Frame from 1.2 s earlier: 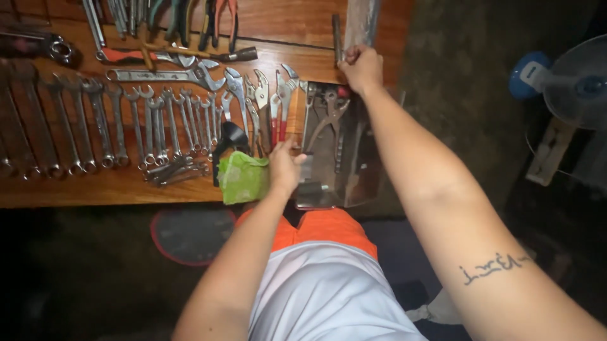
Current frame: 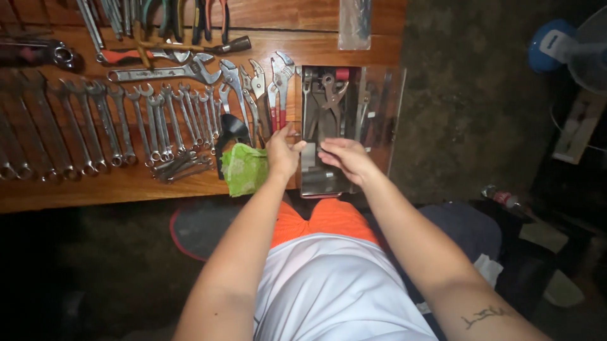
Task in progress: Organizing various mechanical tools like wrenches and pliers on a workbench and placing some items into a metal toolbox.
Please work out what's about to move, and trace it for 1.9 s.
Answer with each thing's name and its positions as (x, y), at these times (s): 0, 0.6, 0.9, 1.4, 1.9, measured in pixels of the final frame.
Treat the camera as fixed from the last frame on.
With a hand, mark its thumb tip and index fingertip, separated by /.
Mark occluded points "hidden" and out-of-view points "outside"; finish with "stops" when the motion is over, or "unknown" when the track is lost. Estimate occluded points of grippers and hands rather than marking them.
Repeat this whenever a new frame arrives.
right hand: (326, 144)/(323, 142) (328, 136)/(340, 119) (326, 115)/(324, 94) (320, 102)/(319, 86) (318, 115)/(313, 100)

